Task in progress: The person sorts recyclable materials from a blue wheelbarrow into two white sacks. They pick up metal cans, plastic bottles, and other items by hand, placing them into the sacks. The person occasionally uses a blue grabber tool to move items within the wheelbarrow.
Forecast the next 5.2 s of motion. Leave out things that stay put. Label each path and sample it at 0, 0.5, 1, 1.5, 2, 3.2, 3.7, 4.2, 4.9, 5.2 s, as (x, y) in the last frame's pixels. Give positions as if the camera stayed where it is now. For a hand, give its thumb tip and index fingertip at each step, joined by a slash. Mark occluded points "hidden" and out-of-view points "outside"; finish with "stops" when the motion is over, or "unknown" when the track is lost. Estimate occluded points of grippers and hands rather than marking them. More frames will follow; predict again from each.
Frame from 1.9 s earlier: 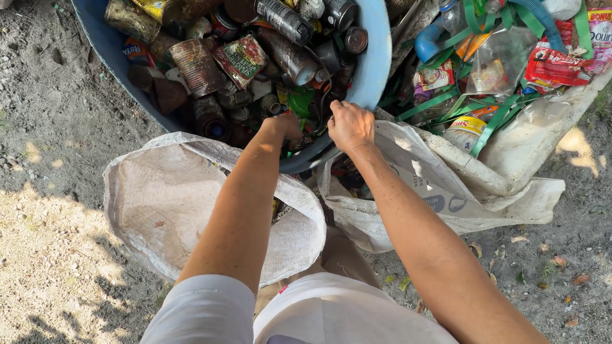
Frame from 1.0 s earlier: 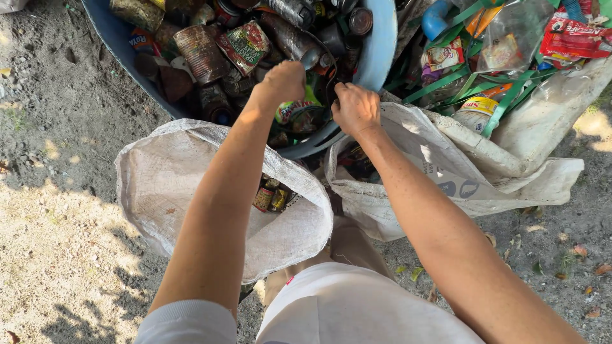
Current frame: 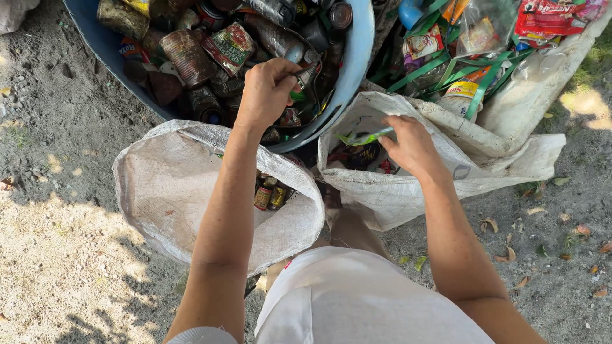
lime green food sachet: (362, 139) (351, 148) (351, 148) (351, 148) (351, 148) (351, 148) (351, 148) hidden hidden hidden
long blue plastic pipe: hidden (268, 115) (268, 115) (268, 115) hidden (288, 111) (294, 100) (305, 81) (363, 104) (359, 169)
white woven sack with rolled rim: (216, 199) (216, 199) (216, 199) (216, 199) (216, 199) (216, 199) (216, 199) (216, 199) (227, 207) (229, 200)
left hand: (292, 78)/(300, 68) (339, 113)/(350, 95) (303, 118)/(305, 115) (291, 126)/(290, 121) (292, 111)/(285, 105) (290, 122)/(285, 117) (276, 102)/(277, 104) (333, 117)/(328, 98) (256, 148)/(250, 120) (234, 163)/(227, 138)
right hand: (380, 139)/(383, 121) (395, 112)/(379, 102) (331, 91)/(331, 87) (328, 92)/(326, 87) (330, 91)/(329, 85) (338, 103)/(342, 102) (349, 98)/(338, 86) (320, 123)/(307, 101) (374, 107)/(374, 99) (379, 135)/(385, 121)

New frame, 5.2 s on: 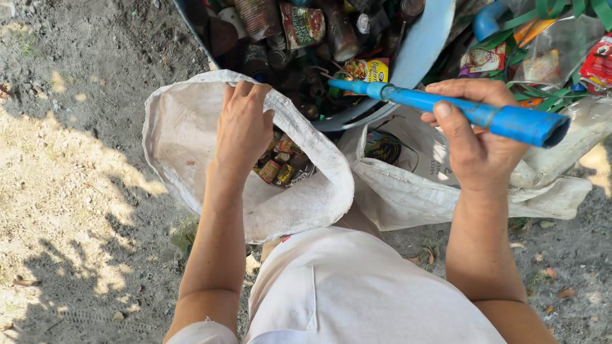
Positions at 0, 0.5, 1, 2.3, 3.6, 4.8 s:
long blue plastic pipe: (447, 107) (579, 215) outside hidden hidden hidden
yellow seasoning sachet: (366, 74) (366, 74) (366, 74) (366, 80) (414, 128) hidden
thin pink straw: hidden hidden hidden (330, 81) (330, 81) (339, 63)
white woven sack with printed logo: (430, 177) (426, 167) (427, 156) (431, 165) stops
left hand: (269, 115)/(269, 88) (359, 149)/(365, 145) (368, 154)/(376, 151) (363, 156)/(375, 153) (356, 146)/(367, 130) (325, 141)/(328, 121)
right hand: (443, 100)/(451, 87) (558, 200)/(590, 181) outside (383, 91)/(385, 89) (422, 122)/(423, 120) (363, 89)/(356, 78)

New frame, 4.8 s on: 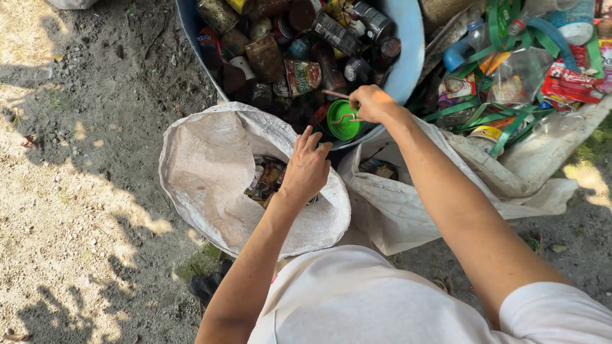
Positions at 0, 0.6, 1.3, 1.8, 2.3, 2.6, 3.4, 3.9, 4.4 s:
round green plastic lid: (343, 119) (343, 119) (330, 124) (346, 102) (393, 155) hidden hidden hidden hidden
thin pink straw: (336, 94) (420, 145) hidden hidden hidden hidden hidden hidden hidden
tall rusty aerosol can: (328, 67) (328, 67) (328, 67) (328, 67) (328, 67) (328, 67) (338, 95) (270, 173) hidden
left hand: (325, 162)/(326, 144) (369, 175)/(374, 151) (316, 163)/(320, 144) (335, 159)/(336, 137) (361, 168)/(367, 144) (331, 150)/(332, 126) (250, 148)/(255, 123) (261, 142)/(261, 119) (267, 137)/(263, 125)
right hand: (358, 116)/(351, 107) (442, 138)/(436, 128) (344, 125)/(340, 118) (356, 108)/(360, 94) (403, 140)/(396, 131) (338, 110)/(324, 94) (367, 106)/(365, 69) (278, 166)/(275, 153) (276, 70)/(286, 38)

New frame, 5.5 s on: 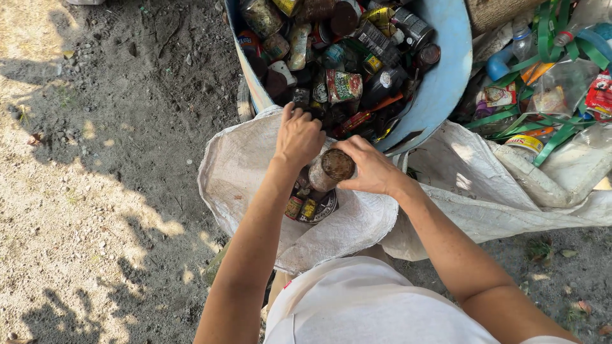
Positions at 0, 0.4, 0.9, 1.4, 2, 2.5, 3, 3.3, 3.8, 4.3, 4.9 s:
rusty ribbed tin can: (331, 169) (334, 177) (317, 183) (317, 183) (317, 183) hidden hidden hidden hidden hidden hidden
tin can with red and green label: (343, 85) (343, 85) (346, 92) (349, 83) (359, 133) (313, 179) hidden hidden hidden hidden hidden
tin can with yellow label: hidden hidden hidden (321, 98) (321, 98) (321, 98) (319, 106) (319, 102) (349, 116) (303, 185) hidden
white woven sack with rolled rim: (297, 189) (298, 196) (299, 196) (299, 194) (299, 190) (298, 195) (296, 198) (295, 198) (299, 199) stops
left hand: (321, 134)/(315, 131) (330, 135)/(320, 137) (330, 131)/(321, 135) (329, 132)/(320, 134) (326, 129)/(319, 132) (322, 133)/(315, 138) (321, 137)/(314, 142) stops
right hand: (340, 189)/(335, 147) (343, 174)/(337, 150) (354, 126)/(350, 121) (349, 108)/(357, 86) (377, 143)/(369, 127) (342, 130)/(340, 125) (320, 118)/(312, 104) (313, 116)/(326, 94) (371, 116)/(354, 108) (327, 115)/(321, 107) (333, 107)/(331, 95)

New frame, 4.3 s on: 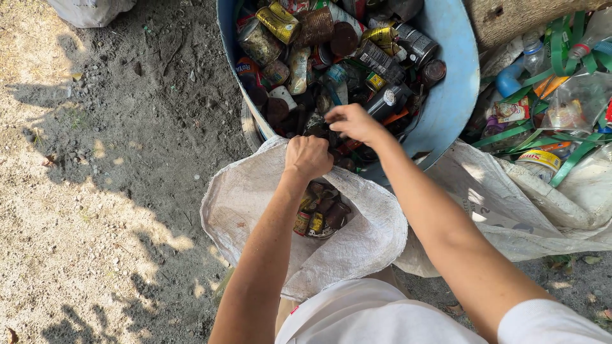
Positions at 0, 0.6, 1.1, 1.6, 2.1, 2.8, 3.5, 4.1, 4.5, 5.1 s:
short blue pipe with dark end: (332, 93) (331, 98) (337, 118) (353, 117) (354, 116) (402, 134) (421, 163) hidden hidden hidden
left hand: (324, 155)/(317, 159) (324, 155)/(317, 157) (325, 155)/(320, 157) (327, 152)/(320, 158) (326, 153)/(321, 158) (325, 153)/(317, 154) (358, 165)/(363, 157) (402, 210)/(415, 198) (375, 155)/(382, 138) (382, 145)/(377, 131)
right hand: (330, 127)/(324, 118) (337, 116)/(335, 102) (330, 121)/(336, 116) (343, 103)/(345, 103) (339, 100)/(345, 104) (382, 119)/(385, 121) (408, 151)/(413, 147) (449, 202)/(461, 186) (417, 133)/(413, 128) (420, 127)/(418, 123)

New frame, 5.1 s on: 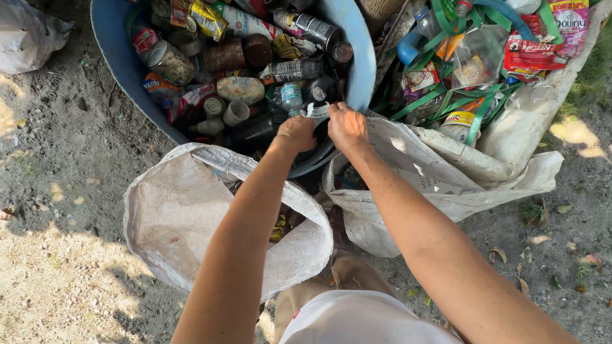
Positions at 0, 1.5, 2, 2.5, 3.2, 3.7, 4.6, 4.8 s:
small clear bottle with blue label: (292, 97) (292, 97) (292, 97) (290, 100) (368, 175) hidden hidden hidden
small green plastic cup: hidden (282, 141) hidden hidden hidden (287, 140) (373, 144) (373, 176)
left hand: (311, 140)/(306, 127) (331, 157)/(341, 143) (296, 124)/(295, 103) (298, 122)/(303, 107) (305, 148)/(302, 143) (294, 130)/(293, 125) (364, 163)/(371, 155) (309, 165)/(309, 152)
right hand: (336, 116)/(334, 113) (376, 163)/(381, 148) (330, 122)/(329, 116) (330, 116)/(331, 113) (350, 131)/(355, 120) (336, 138)/(333, 121) (367, 150)/(376, 114) (367, 176)/(373, 141)

